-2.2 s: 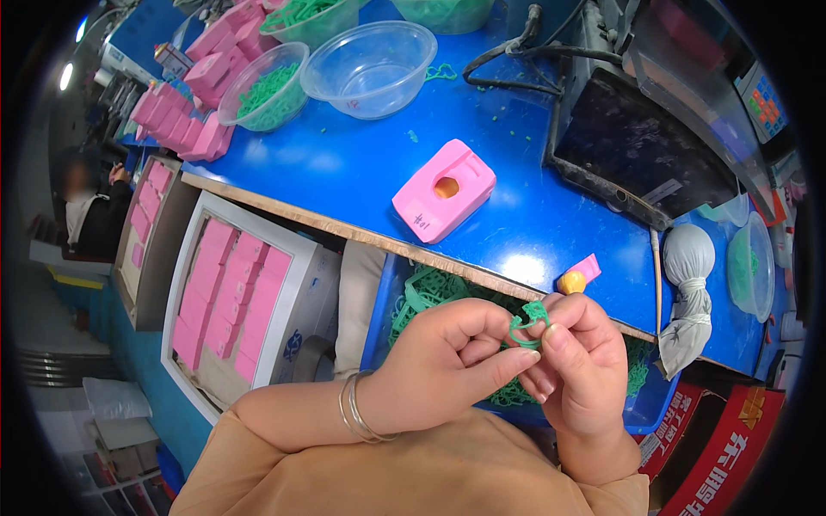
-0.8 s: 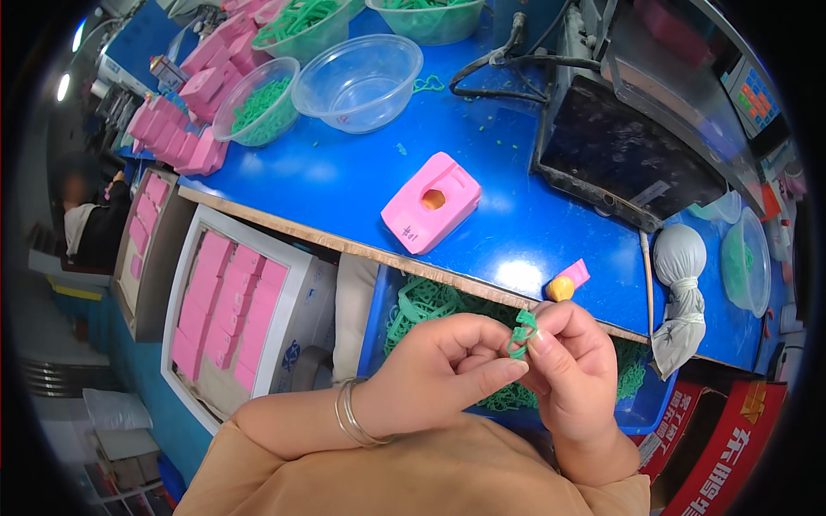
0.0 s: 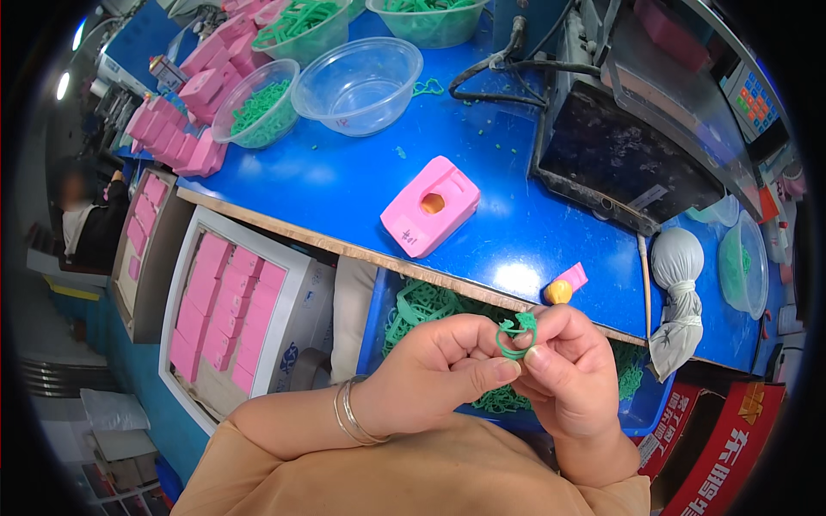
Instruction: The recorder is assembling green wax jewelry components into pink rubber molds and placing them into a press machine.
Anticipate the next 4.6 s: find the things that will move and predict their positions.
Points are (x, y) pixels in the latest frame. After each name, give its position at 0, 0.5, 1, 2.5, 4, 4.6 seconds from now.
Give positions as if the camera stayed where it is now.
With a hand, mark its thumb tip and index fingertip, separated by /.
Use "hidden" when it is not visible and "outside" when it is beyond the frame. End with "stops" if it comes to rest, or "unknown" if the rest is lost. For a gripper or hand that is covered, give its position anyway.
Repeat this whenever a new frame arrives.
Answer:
green wax ring: (516, 335) (519, 342) (521, 343) (518, 337) (518, 347) (517, 360)
left hand: (509, 368)/(507, 365) (512, 370)/(508, 364) (513, 371)/(511, 366) (510, 366)/(503, 369) (505, 383)/(498, 363) (513, 385)/(490, 380)

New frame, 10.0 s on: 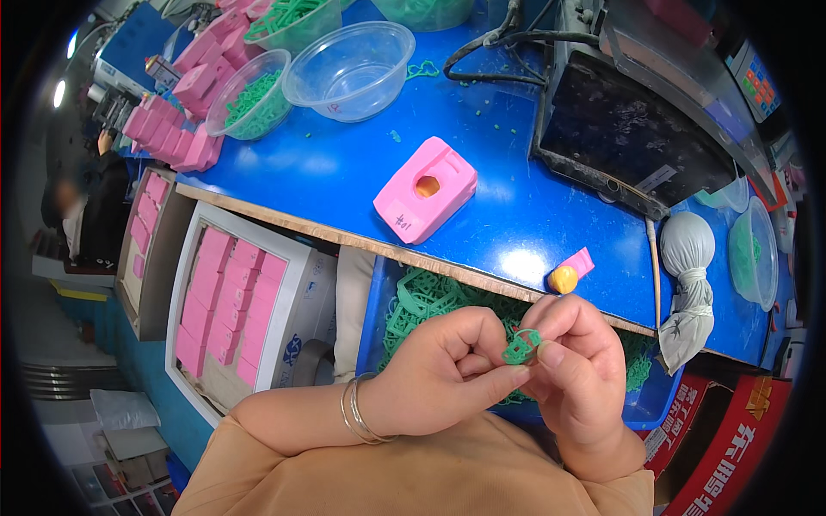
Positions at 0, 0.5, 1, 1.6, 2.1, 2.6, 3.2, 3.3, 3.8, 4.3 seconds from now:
green wax ring: (521, 347) (521, 348) (518, 344) (513, 336) (521, 315) (537, 326) (476, 282) (338, 197) hidden hidden
pink rubber mold with round hole: (425, 191) (425, 191) (425, 191) (425, 191) (425, 191) (425, 191) (425, 191) (425, 191) (425, 191) (463, 250)
pink mold insert with yellow core: (570, 271) (570, 271) (570, 271) (570, 271) (570, 271) (570, 271) (570, 271) (570, 271) (565, 286) (566, 243)
left hand: (523, 373)/(496, 369) (516, 382)/(502, 364) (518, 381)/(509, 360) (510, 375)/(496, 359) (508, 361)/(505, 361) (519, 383)/(510, 377) (453, 304)/(439, 296) (332, 223)/(317, 221) (278, 107)/(256, 92) (463, 283)/(462, 211)
right hand: (538, 351)/(539, 339) (547, 347)/(543, 344) (546, 345)/(537, 343) (536, 344)/(535, 334) (560, 329)/(558, 303) (551, 332)/(548, 340) (544, 337)/(547, 334) (583, 318)/(589, 282) (555, 299)/(573, 268) (552, 279)/(579, 228)

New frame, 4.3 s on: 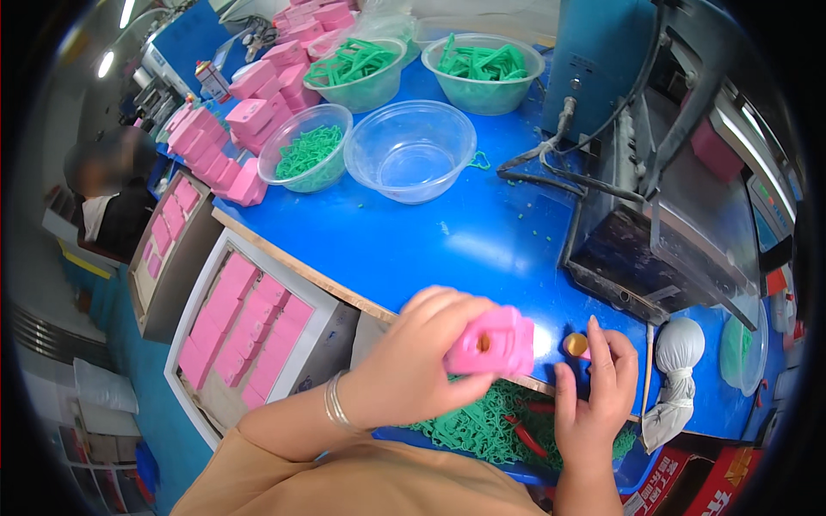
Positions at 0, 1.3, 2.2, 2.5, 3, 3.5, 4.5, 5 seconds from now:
pink rubber mold with round hole: (492, 344) (457, 416) (463, 450) (492, 461) (491, 460) (499, 429) (495, 465) (501, 460)
pink mold insert with yellow core: (577, 344) (578, 360) (578, 360) (578, 360) (578, 360) (565, 365) (517, 456) hidden
gray cloth powder pouch: (676, 374) (668, 471) (687, 379) stops
left hand: (485, 369)/(496, 312) (462, 356)/(502, 395) (482, 462)/(498, 441) (501, 463)/(514, 431) (495, 470)/(516, 424) (469, 424)/(488, 408) (481, 454)/(509, 430) (499, 468)/(510, 433)
right hand: (559, 371)/(590, 331) (604, 455)/(646, 428) (644, 409)/(679, 392) (506, 442)/(521, 418) (509, 443)/(531, 424) (583, 378)/(598, 359) (493, 463)/(528, 438) (530, 412)/(524, 418)

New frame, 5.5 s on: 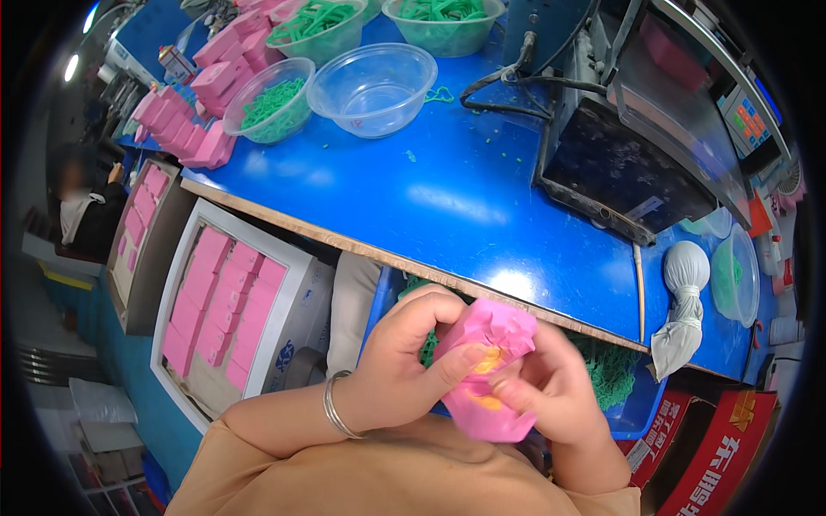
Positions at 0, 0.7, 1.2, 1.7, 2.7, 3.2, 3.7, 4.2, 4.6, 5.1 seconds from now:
pink rubber mold with round hole: (488, 368) (494, 381) (497, 382) (496, 360) (491, 369) (508, 388) (524, 364) (415, 344) (382, 301) (526, 342)
clear acrylic plate: (680, 125) (680, 125) (680, 125) (680, 125) (680, 125) (680, 125) (680, 125) (680, 125) (687, 153) (532, 363)
pink rubber mold block: (675, 55) (675, 55) (675, 55) (675, 55) (675, 55) (675, 55) (675, 55) (675, 55) (712, 85) (568, 335)
left hand: (483, 360)/(477, 337) (490, 359)/(491, 338) (492, 377)/(495, 340) (492, 365)/(513, 307) (496, 406)/(520, 327) (495, 420)/(537, 333) (496, 415)/(522, 328) (436, 364)/(457, 291) (382, 335)/(413, 250) (520, 392)/(558, 238)
right hand: (500, 387)/(496, 326) (474, 404)/(477, 354) (493, 383)/(508, 345) (538, 369)/(536, 344) (523, 399)/(557, 341) (503, 414)/(525, 355) (556, 338)/(504, 306) (663, 342)/(613, 244) (739, 238)/(689, 230) (561, 439)/(522, 373)

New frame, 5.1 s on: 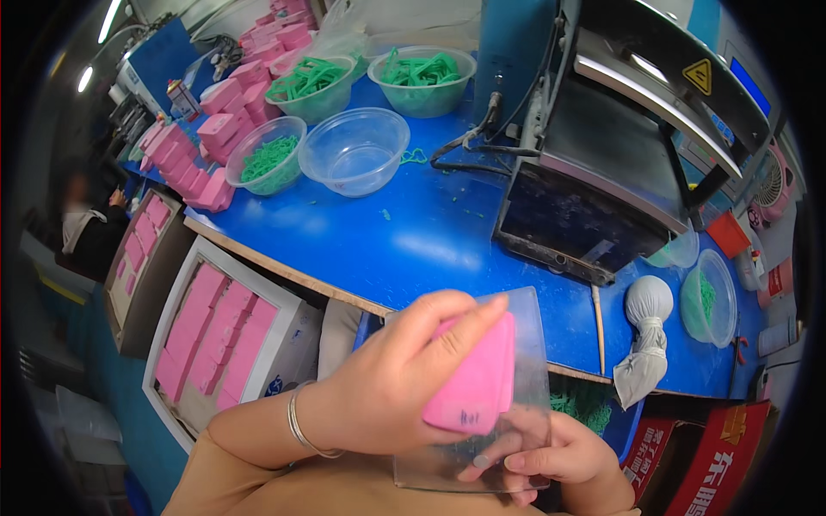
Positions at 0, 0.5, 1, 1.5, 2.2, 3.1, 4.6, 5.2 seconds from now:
pink rubber mold with round hole: (470, 374) (442, 336) (491, 384) (628, 262) (627, 108) hidden hidden hidden
clear acrylic plate: (484, 393) (493, 343) (492, 359) (557, 364) (626, 171) (619, 178) hidden hidden
pink rubber mold block: (505, 368) (383, 246) (383, 246) (386, 258) (392, 259) (414, 295) (199, 393) (206, 381)
left hand: (473, 418)/(489, 288) (447, 365)/(441, 308) (469, 394)/(475, 398) (417, 312)/(386, 238) (409, 301)/(389, 234) (425, 327)/(414, 267) (212, 402)/(189, 377) (224, 390)/(195, 371)
right hand: (518, 462)/(483, 404) (505, 429)/(479, 377) (485, 449)/(460, 419) (639, 458)/(598, 376) (707, 244)/(664, 232) (674, 218)/(636, 234) (496, 315)/(513, 308) (489, 318)/(505, 310)

